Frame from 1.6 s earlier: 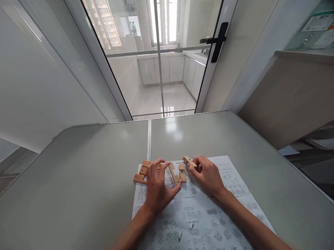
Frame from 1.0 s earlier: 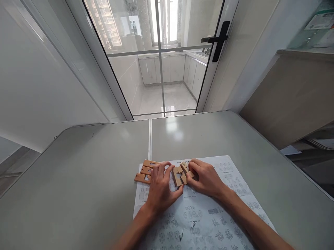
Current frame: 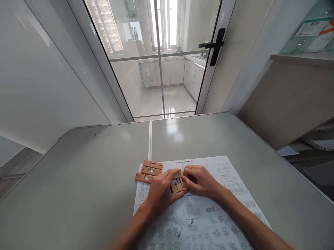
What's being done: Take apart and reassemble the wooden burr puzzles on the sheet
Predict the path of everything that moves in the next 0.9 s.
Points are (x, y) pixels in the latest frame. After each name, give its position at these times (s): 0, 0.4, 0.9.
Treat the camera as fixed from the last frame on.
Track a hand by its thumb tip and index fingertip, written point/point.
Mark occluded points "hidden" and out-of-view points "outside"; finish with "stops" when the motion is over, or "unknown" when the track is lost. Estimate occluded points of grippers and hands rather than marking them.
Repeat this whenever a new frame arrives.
light notched wooden bar: (173, 185) (151, 201) (137, 200)
light notched wooden bar: (178, 183) (156, 197) (142, 195)
light notched wooden bar: (182, 181) (160, 192) (146, 190)
left hand: (185, 189)/(182, 173) (162, 198)/(155, 182) (147, 193)/(137, 185)

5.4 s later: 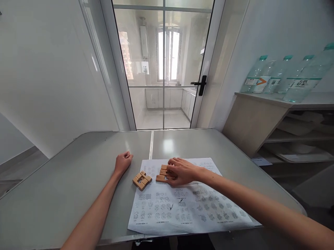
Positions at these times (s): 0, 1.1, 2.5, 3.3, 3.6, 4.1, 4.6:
brown wooden plate with closed slot: (165, 167) (177, 168) (170, 158) stops
brown notched wooden plate: (164, 172) (178, 174) (179, 171) (177, 164) stops
brown notched wooden plate: (163, 178) (181, 183) (179, 178) stops
left hand: (134, 153)/(131, 151) (165, 164)/(162, 165) (171, 159)/(173, 162) (172, 164)/(172, 157) (171, 166)/(171, 156) (170, 168)/(170, 157) (172, 163)/(173, 162)
right hand: (169, 182)/(171, 175) (189, 183)/(180, 173) (185, 172)/(188, 176) (181, 164)/(183, 171) (181, 164)/(183, 172) (181, 166)/(184, 173) (182, 163)/(185, 171)

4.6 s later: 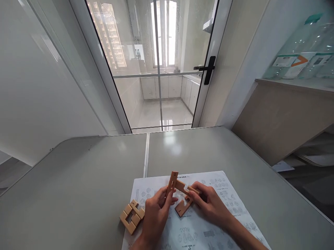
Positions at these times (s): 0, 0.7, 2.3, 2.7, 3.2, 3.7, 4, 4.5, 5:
brown notched wooden plate: (183, 188) (182, 190) (184, 191) (184, 190) (185, 191) (185, 189) (184, 193) stops
right hand: (189, 191)/(193, 201) (189, 192)/(194, 202) (190, 194)/(190, 203) (190, 194)/(193, 203) (190, 193)/(194, 204) (190, 192)/(188, 201) (191, 194)/(183, 190) (191, 196)/(183, 191) (191, 197)/(184, 191)

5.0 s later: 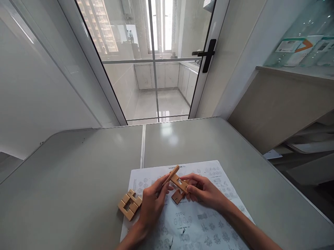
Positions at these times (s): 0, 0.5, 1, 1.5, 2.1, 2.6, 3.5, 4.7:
brown wooden plate with closed slot: (171, 175) (171, 175) (171, 174) (176, 180) (173, 178) (177, 180) (176, 179) (173, 173)
brown notched wooden plate: (180, 184) (180, 184) (180, 183) (177, 181) (178, 184) (177, 182) (177, 183) (175, 180)
left hand: (170, 184)/(171, 174) (170, 185)/(171, 174) (171, 185)/(170, 172) (176, 190)/(177, 178) (171, 188)/(171, 174) (173, 188)/(176, 179) (172, 189)/(175, 179) (170, 180)/(170, 173)

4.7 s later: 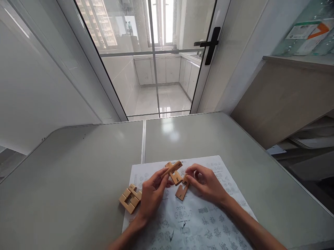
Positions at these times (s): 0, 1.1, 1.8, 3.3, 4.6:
brown wooden plate with closed slot: (173, 169) (170, 168) (174, 172) (174, 175) (175, 182)
brown notched wooden plate: (175, 175) (166, 176) (169, 180) (171, 183) (178, 191)
brown notched wooden plate: (183, 190) (184, 173) (188, 171) (186, 176) (185, 190)
left hand: (170, 175)/(170, 168) (168, 175)/(168, 168) (171, 177)/(172, 171) (171, 177)/(172, 174) (177, 184)/(180, 176)
right hand: (186, 177)/(186, 175) (187, 175)/(186, 173) (193, 176)/(185, 169) (191, 181)/(184, 175) (183, 190)/(182, 182)

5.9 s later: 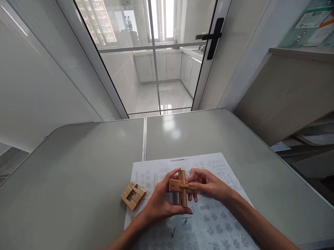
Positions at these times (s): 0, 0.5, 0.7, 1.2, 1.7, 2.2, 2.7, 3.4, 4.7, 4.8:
light notched wooden bar: (128, 201) (128, 201) (128, 201) (128, 201) (128, 201) (128, 201) (129, 203) (131, 206) (172, 187) (171, 184)
light notched wooden bar: (133, 195) (133, 195) (133, 195) (133, 195) (133, 195) (133, 195) (134, 197) (135, 198) (184, 194) (184, 194)
light notched wooden bar: (137, 190) (137, 190) (137, 190) (137, 190) (137, 190) (137, 190) (138, 191) (139, 193) (189, 189) (189, 189)
brown wooden plate with closed slot: (176, 185) (192, 160) (200, 150) (208, 149) stops
brown notched wooden plate: (183, 188) (192, 162) (200, 150) (209, 149) stops
brown notched wooden plate: (187, 187) (194, 164) (201, 153) (210, 152) (212, 151) (208, 148) stops
left hand: (193, 216)/(181, 169) (186, 192)/(178, 166) (185, 191)/(180, 168) (183, 190)/(182, 171) (183, 190)/(182, 172) (183, 191)/(185, 177) (157, 192)/(154, 181) (144, 197)/(132, 184) (178, 200)/(175, 174) (175, 195)/(172, 170)
right hand: (188, 186)/(190, 185) (198, 161)/(199, 162) (204, 154)/(207, 157) (212, 151)/(214, 154) (215, 151)/(217, 156) (196, 161)/(199, 170) (189, 170)/(193, 177) (190, 174)/(193, 180) (188, 178)/(187, 176) (188, 178)/(187, 175)

